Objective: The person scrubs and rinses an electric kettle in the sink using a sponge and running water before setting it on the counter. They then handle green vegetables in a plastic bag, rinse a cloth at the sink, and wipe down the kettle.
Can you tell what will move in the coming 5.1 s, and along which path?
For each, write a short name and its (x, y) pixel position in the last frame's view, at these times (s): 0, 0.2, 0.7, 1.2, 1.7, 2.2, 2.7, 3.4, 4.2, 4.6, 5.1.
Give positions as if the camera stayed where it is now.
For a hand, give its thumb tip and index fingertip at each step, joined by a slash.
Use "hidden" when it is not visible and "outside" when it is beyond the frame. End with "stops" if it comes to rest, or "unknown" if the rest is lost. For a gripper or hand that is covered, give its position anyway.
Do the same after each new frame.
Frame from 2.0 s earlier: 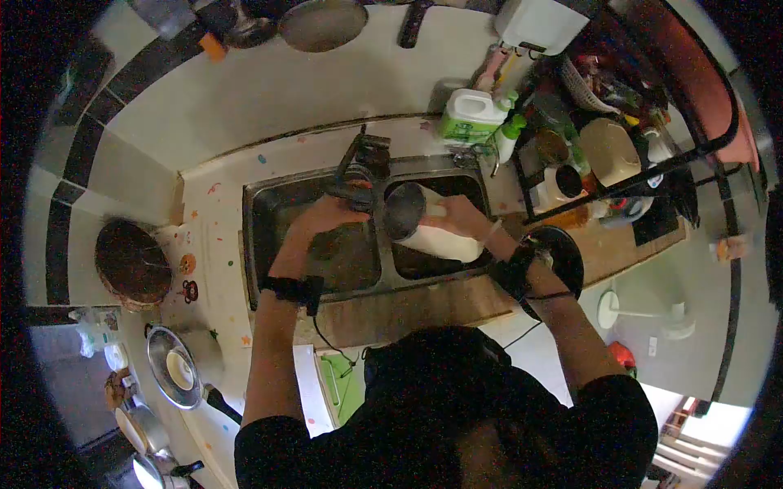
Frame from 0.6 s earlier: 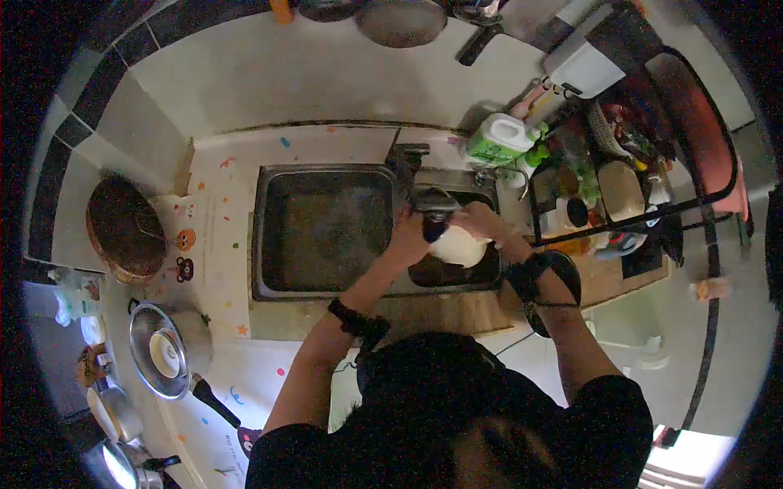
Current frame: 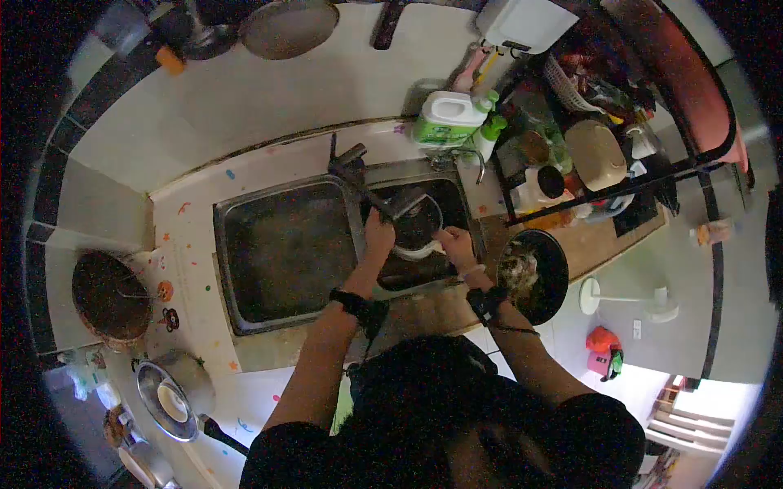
cream electric kettle: (415, 225) (419, 223) (409, 216) (414, 218) (422, 227) (430, 226) (409, 230) (403, 243) (406, 250) (398, 246) (380, 246)
left hand: (389, 216)/(377, 199) (393, 209)/(389, 198) (392, 191)/(393, 181) (395, 193)/(400, 183) (399, 206)/(406, 198) (399, 190)/(408, 185) (401, 206)/(400, 193) (378, 244)/(375, 226) (378, 254)/(375, 229) (368, 251)/(364, 229) (365, 261)/(364, 254)
right hand: (437, 230)/(438, 237) (440, 235)/(438, 239) (425, 229)/(425, 237) (421, 226)/(417, 235) (431, 241)/(423, 239) (442, 238)/(429, 240) (438, 232)/(434, 226) (392, 223)/(385, 211) (404, 221)/(397, 209) (395, 217)/(388, 204) (404, 222)/(397, 207)

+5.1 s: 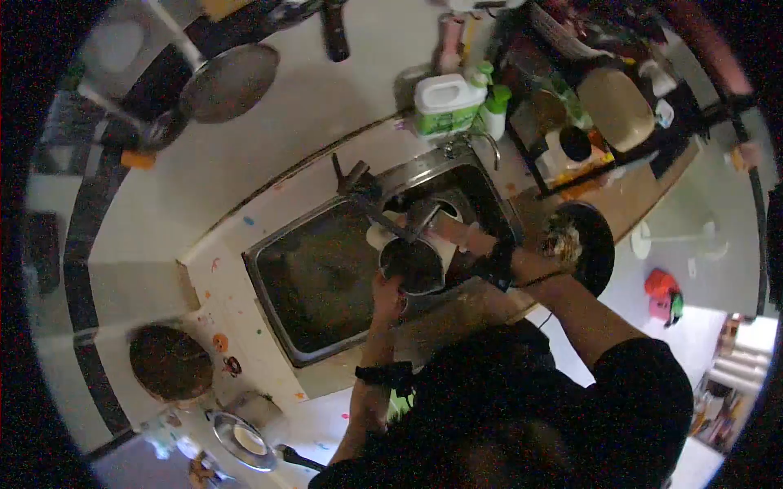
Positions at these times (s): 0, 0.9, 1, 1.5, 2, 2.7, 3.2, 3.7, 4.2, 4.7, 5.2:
cream electric kettle: (412, 254) (428, 230) (427, 227) (430, 230) (431, 232) (443, 225) (439, 225) (458, 233) (433, 240) (436, 237) (433, 227)
left hand: (400, 275)/(398, 267) (410, 259)/(407, 251) (416, 253)/(411, 245) (414, 243)/(407, 232) (433, 215)/(430, 207) (437, 247)/(443, 220) (433, 202)/(427, 196) (438, 220)/(428, 212) (428, 236)/(423, 230) (450, 234)/(456, 225) (430, 234)/(439, 234)
right hand: (430, 224)/(420, 210) (437, 225)/(430, 202) (447, 230)/(457, 203) (451, 220)/(447, 198) (449, 242)/(446, 218) (459, 215)/(448, 196) (451, 204)/(446, 197) (439, 195)/(438, 205) (440, 212)/(436, 204) (410, 228)/(408, 215) (464, 232)/(466, 215)

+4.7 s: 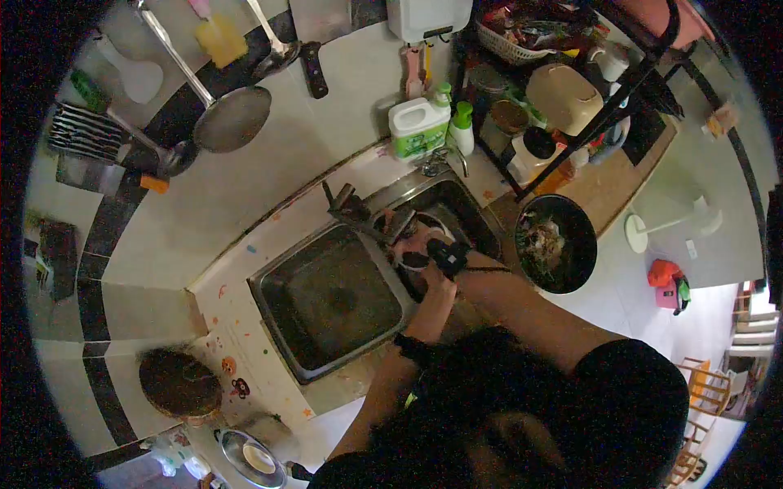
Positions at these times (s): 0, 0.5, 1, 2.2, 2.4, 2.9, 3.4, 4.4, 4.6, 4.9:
cream electric kettle: (420, 244) (417, 236) (421, 234) (422, 241) (426, 253) (424, 237) (446, 232) (407, 266) (400, 268) (404, 259)
dark swivel faucet: (367, 225) (367, 225) (367, 225) (367, 225) (367, 225) (367, 225) (367, 225) (316, 240) stops
left hand: (432, 241)/(438, 233) (416, 245)/(424, 244) (393, 237)/(395, 227) (399, 230)/(401, 214) (414, 230)/(416, 213) (385, 251)/(383, 245) (396, 236)/(398, 231) (284, 240)/(290, 237) (323, 269)/(330, 267) (354, 276)/(363, 270)
right hand: (394, 237)/(392, 226) (444, 236)/(444, 220) (446, 253)/(441, 242) (453, 257)/(447, 248) (457, 264)/(450, 253) (448, 233)/(444, 228) (430, 217)/(423, 201) (385, 251)/(386, 238) (375, 260)/(380, 246) (362, 264)/(365, 254)

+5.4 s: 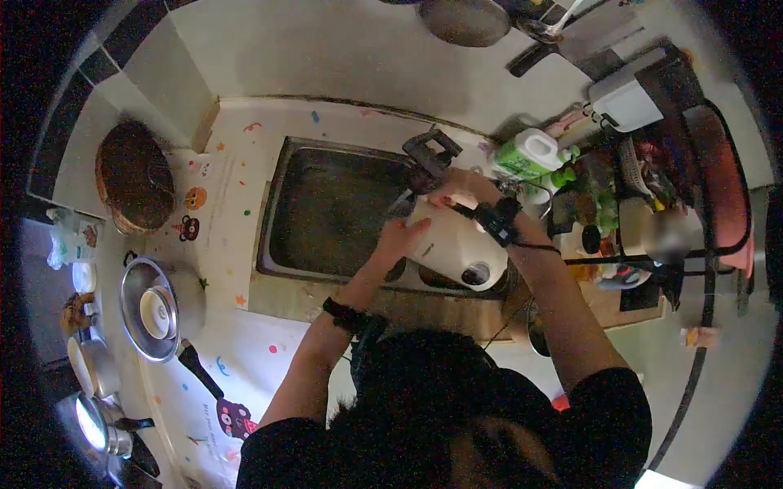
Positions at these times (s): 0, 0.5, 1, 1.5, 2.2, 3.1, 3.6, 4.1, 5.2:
cream electric kettle: (455, 244) (397, 213) (370, 220) (396, 203) (446, 218) (477, 230) (472, 221) (472, 228) (479, 235)
dark swivel faucet: (423, 156) (423, 156) (423, 156) (423, 156) (423, 156) (423, 156) (423, 158) (460, 184) (451, 187)
left hand: (431, 221)/(419, 218) (361, 202)/(348, 211) (327, 206)/(323, 216) (346, 180)/(350, 190) (418, 189)/(421, 187) (482, 234)/(458, 230) (413, 191)/(395, 165) (473, 238)/(471, 206) (463, 218)/(466, 197)
right hand: (438, 198)/(439, 199) (431, 196)/(428, 183) (410, 169)/(395, 172) (470, 184)/(447, 184) (503, 223)/(487, 214) (498, 210)/(492, 189) (500, 235)/(496, 241) (494, 239)/(490, 246) (499, 242)/(494, 248)

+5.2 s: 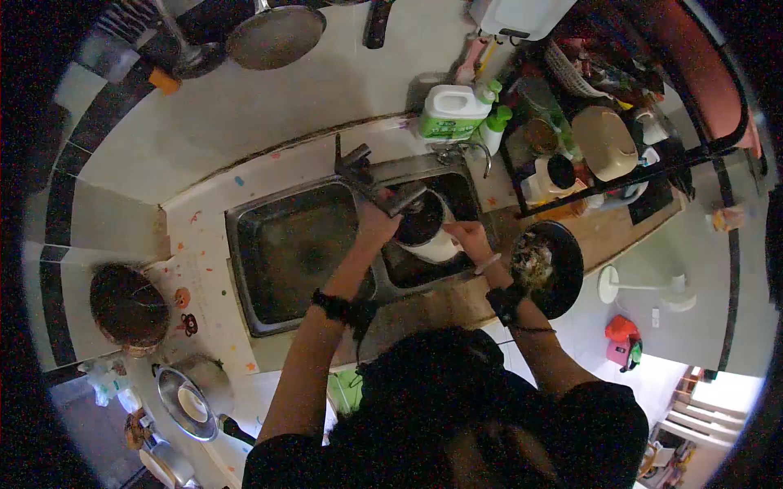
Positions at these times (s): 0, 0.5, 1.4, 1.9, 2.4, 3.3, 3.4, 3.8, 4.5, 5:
cream electric kettle: (426, 226) (421, 228) (423, 227) (419, 227) (416, 225) (409, 226) (407, 224) (417, 219) (403, 249) (383, 251)
dark swivel faucet: (376, 192) (371, 160) (380, 168) (380, 168) (380, 168) (380, 168) (380, 168) (386, 173) (364, 170) (364, 170)
left hand: (397, 219)/(393, 195) (423, 169)/(411, 162) (429, 232)/(414, 243) (390, 224)/(389, 210) (397, 230)/(400, 232) (380, 226)/(379, 225) (375, 218)/(373, 223) (338, 136)/(332, 134) (347, 253)/(350, 255) (303, 283)/(302, 284)
right hand: (449, 225)/(448, 232) (442, 222)/(443, 233) (447, 222)/(444, 225) (461, 210)/(456, 204) (400, 182)/(403, 181) (441, 221)/(436, 204) (438, 223)/(436, 207) (445, 224)/(447, 212) (361, 252)/(365, 232) (318, 259)/(317, 243)

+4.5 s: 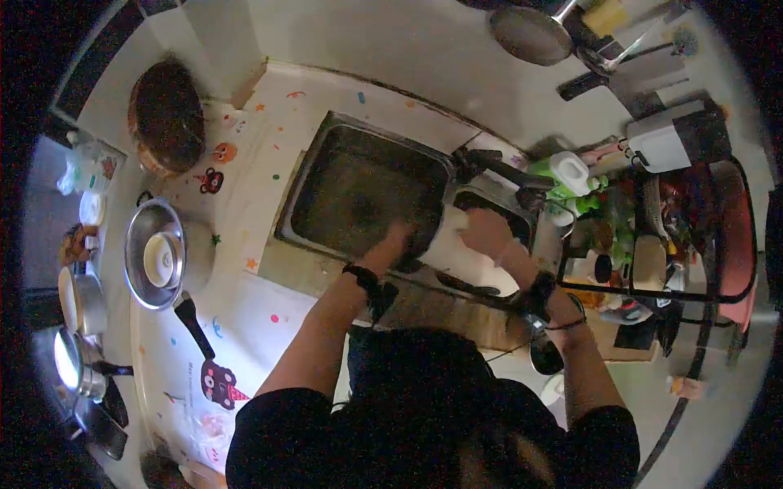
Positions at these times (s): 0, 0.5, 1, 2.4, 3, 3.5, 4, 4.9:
cream electric kettle: (462, 251) (457, 240) (457, 237) (123, 261) (133, 257) (137, 244) stops
clear plastic bag: (213, 432) (213, 432) (213, 432) (213, 432) (213, 432) (213, 432) (213, 432) (165, 397)
left hand: (418, 223)/(415, 226) (367, 221)/(363, 221) (403, 244)/(394, 215) (103, 318)/(93, 313) (112, 316)/(108, 310) (93, 412)/(63, 372) (271, 329)/(262, 317) (165, 400)/(162, 402)
right hand: (461, 228)/(471, 216) (419, 209)/(427, 196) (418, 231)/(428, 220) (459, 304)/(458, 282) (411, 307)/(407, 281) (617, 390)/(628, 307) (433, 282)/(430, 264) (330, 348)/(330, 337)

